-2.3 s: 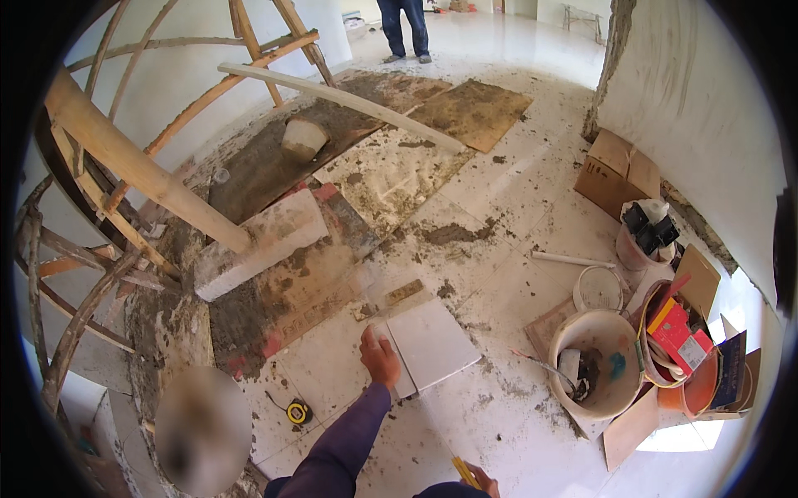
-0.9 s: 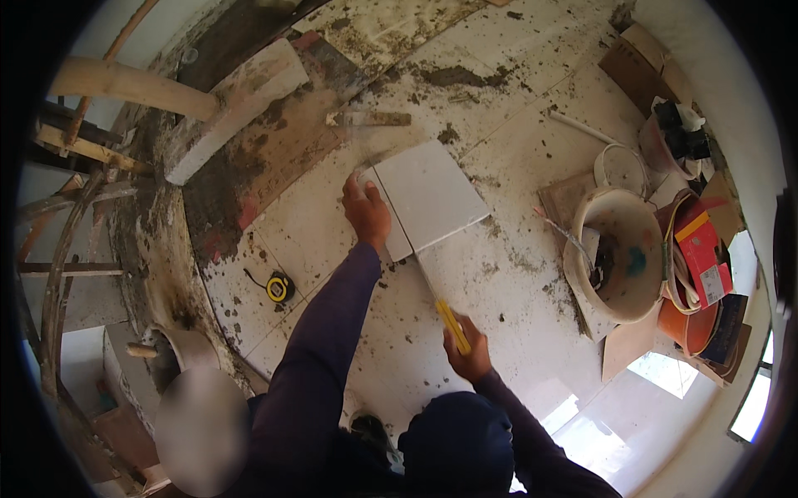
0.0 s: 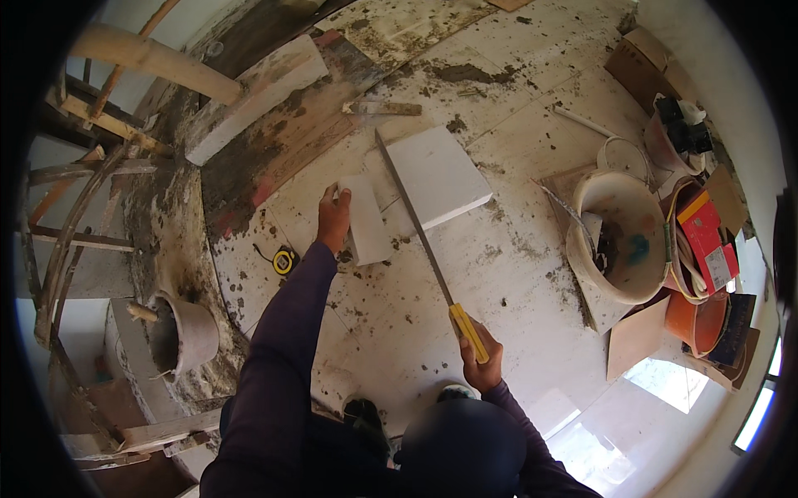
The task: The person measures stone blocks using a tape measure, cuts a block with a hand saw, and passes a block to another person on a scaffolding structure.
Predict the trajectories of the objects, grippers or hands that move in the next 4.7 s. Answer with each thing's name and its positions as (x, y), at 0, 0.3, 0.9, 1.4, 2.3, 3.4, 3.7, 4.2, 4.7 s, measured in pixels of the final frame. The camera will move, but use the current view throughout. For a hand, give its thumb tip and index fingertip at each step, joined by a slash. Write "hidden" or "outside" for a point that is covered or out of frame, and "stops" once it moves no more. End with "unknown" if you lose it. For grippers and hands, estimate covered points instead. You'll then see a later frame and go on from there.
hand saw with yellow handle: (436, 268) (500, 293) (498, 272) (502, 278) stops
yellow and black tape measure: (284, 261) (284, 261) (284, 261) (284, 261) (284, 261) (292, 261) (276, 248) (329, 297) (374, 331)
large white stone block: (439, 176) (439, 176) (439, 176) (439, 176) (439, 176) (442, 189) (433, 205) (437, 250) (428, 339)
narrow white stone block: (364, 220) (345, 250) (345, 250) (348, 239) (340, 114) (334, 265) stops
left hand: (348, 191)/(340, 185) (319, 219)/(312, 205) (313, 241)/(292, 229) (351, 252)/(340, 231) (352, 149)/(331, 108) (303, 270)/(285, 239) (290, 252)/(276, 229) (323, 261)/(353, 261) (379, 334)/(389, 300)
right hand: (462, 338)/(466, 317) (500, 337)/(518, 313) (469, 336)/(495, 307) (431, 331)/(442, 303) (409, 268)/(417, 242) (424, 227)/(464, 187) (422, 243)/(456, 198) (418, 234)/(446, 195) (404, 329)/(401, 305)

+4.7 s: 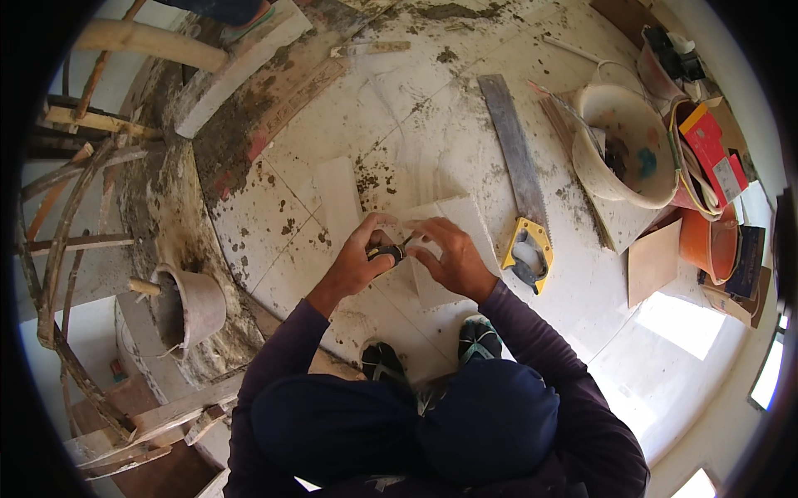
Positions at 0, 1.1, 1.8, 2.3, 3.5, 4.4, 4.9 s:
yellow and black tape measure: (384, 251) (371, 234) (371, 229) (371, 228) (372, 226) (379, 260) (389, 296)
left hand: (390, 259)/(396, 223) (389, 226)/(386, 229) (395, 221)/(393, 227) (393, 218)/(391, 224) (393, 218)/(392, 225) (397, 252)/(400, 255) (410, 286)/(406, 292)
right hand: (416, 252)/(411, 225) (433, 224)/(430, 208) (428, 223)/(427, 208) (425, 218)/(427, 207) (423, 215)/(428, 209) (432, 248)/(436, 244) (440, 288)/(443, 280)

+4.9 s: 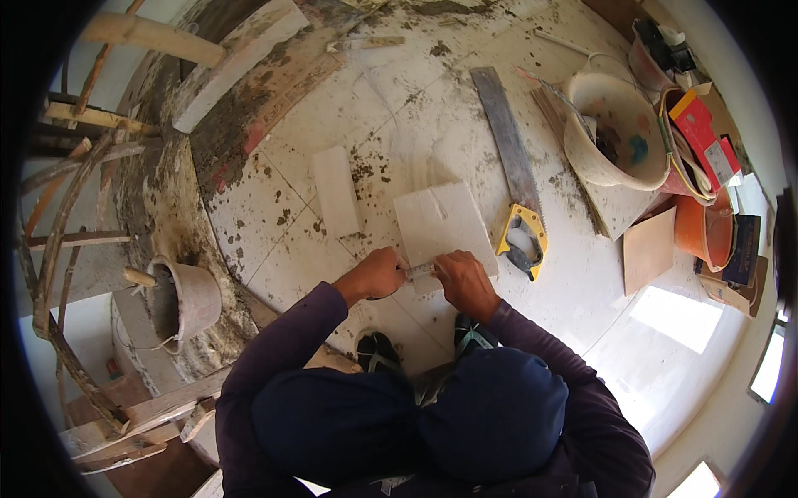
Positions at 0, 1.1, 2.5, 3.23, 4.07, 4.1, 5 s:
hand saw with yellow handle: (519, 176) (519, 176) (473, 123) (445, 144) (446, 149) (446, 150) (432, 127)
yellow and black tape measure: (384, 284) hidden (290, 275) stops
large white stone block: (444, 233) (437, 234) (427, 128) (434, 110) stops
left hand: (405, 275)/(401, 281) (315, 258)/(299, 246) (383, 93)/(378, 95) (388, 78)/(384, 87) (390, 70)/(381, 78) (390, 71)/(381, 79) (383, 70)/(381, 78)
right hand: (435, 275)/(438, 267) (443, 288)/(426, 251) (483, 204)/(490, 196) (470, 208)/(481, 177) (472, 214)/(478, 186) (473, 213)/(479, 185) (462, 185)/(466, 165)

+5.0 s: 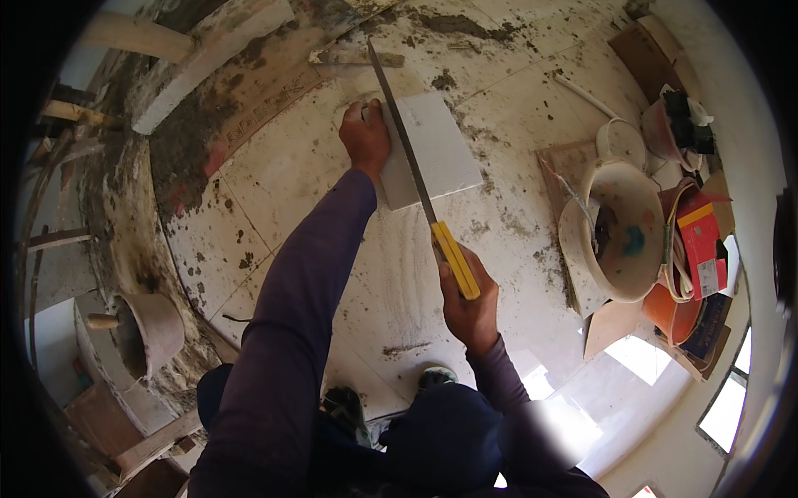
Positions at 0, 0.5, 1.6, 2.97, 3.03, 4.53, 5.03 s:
hand saw with yellow handle: (421, 193) (430, 241) (422, 193) (439, 243) (427, 222) (443, 262) (440, 253)
left hand: (372, 100)/(368, 105) (376, 129)/(362, 120) (380, 128)/(365, 118) (381, 128)/(367, 122) (380, 131)/(364, 122) (372, 132)/(355, 120) (372, 132)/(354, 122)
right hand: (446, 275)/(453, 250) (449, 313)/(458, 287) (442, 283)/(452, 257) (463, 327)/(469, 302) (449, 294)/(456, 267) (460, 334)/(468, 304) (454, 323)/(463, 295)

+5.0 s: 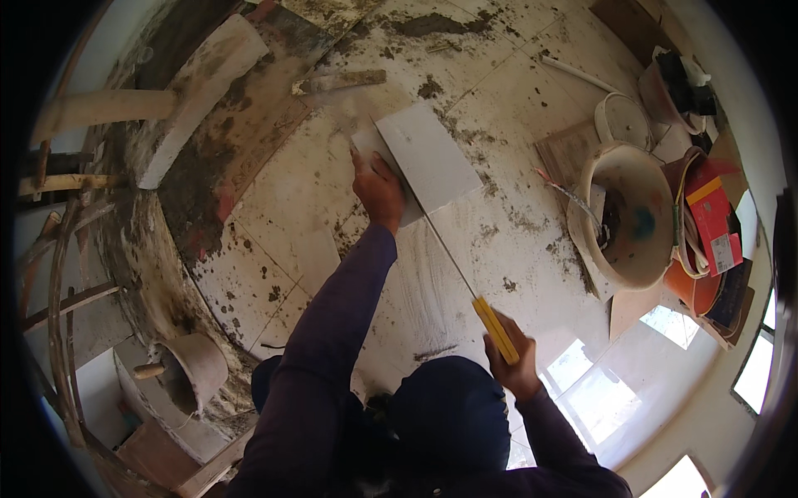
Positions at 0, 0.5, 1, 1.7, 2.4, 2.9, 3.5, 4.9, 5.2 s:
hand saw with yellow handle: (455, 265) (434, 211) (431, 202) (453, 256) (428, 184) (430, 168) (406, 141) stops
narrow white stone block: (318, 255) (318, 255) (318, 255) (318, 255) (352, 279) (375, 295) (139, 492) hidden hidden
left hand: (374, 154)/(355, 146) (382, 148)/(361, 140) (382, 147)/(361, 139) (380, 150)/(360, 143) (368, 242)/(312, 225) (382, 248)/(373, 247) (168, 443)/(172, 412) unknown
right hand: (476, 328)/(482, 300) (465, 286)/(471, 260) (458, 279)/(465, 253) (476, 321)/(483, 293) (453, 255)/(456, 237) (462, 250)/(465, 224) outside/(198, 461) unknown

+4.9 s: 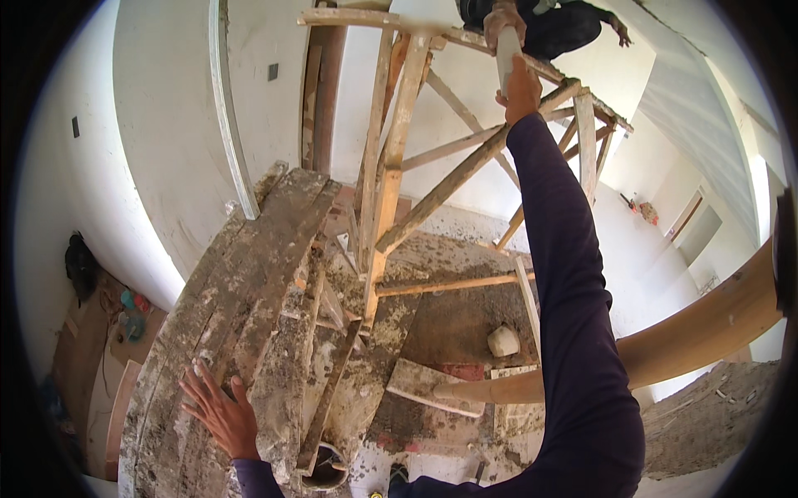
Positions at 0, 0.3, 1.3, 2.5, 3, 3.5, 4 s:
narrow white stone block: (509, 56) (519, 36) hidden hidden hidden hidden hidden
left hand: (230, 382)/(199, 362) (237, 379)/(204, 361) (231, 370)/(193, 356) (229, 366)/(192, 349) stops
right hand: (514, 56)/(512, 63) (522, 67)/(527, 79) (457, 472)/(462, 471) (449, 475)/(452, 476) stops

